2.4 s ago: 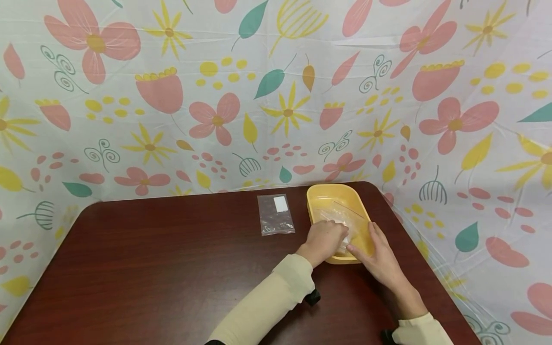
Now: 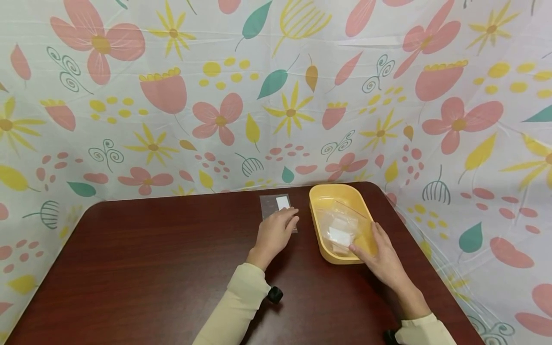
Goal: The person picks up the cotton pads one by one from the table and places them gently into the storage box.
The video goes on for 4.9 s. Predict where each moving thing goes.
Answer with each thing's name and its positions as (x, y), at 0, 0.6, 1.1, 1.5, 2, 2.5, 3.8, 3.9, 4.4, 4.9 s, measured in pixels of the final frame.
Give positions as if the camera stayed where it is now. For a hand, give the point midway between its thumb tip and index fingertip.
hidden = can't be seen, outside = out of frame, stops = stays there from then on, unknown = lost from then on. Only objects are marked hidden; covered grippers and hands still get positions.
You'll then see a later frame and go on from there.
left hand: (308, 214) (300, 216) (300, 218) (299, 218) (298, 219) (298, 220) (295, 219) (295, 219) (294, 212) (293, 205)

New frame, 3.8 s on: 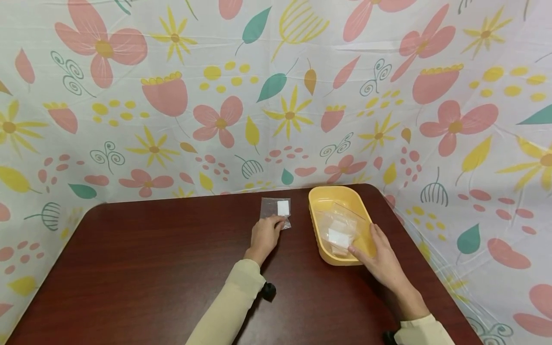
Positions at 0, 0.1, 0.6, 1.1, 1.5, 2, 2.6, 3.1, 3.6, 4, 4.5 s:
clear cotton pad packet with white label: (276, 212) (276, 212) (277, 208) (280, 204) (284, 201) (286, 198) (289, 194) (294, 195) (308, 197) (321, 198) (335, 200)
left hand: (295, 221) (295, 220) (294, 213) (293, 207) (293, 201) (294, 196) (298, 192) (302, 193) (315, 197) (328, 200) (345, 201)

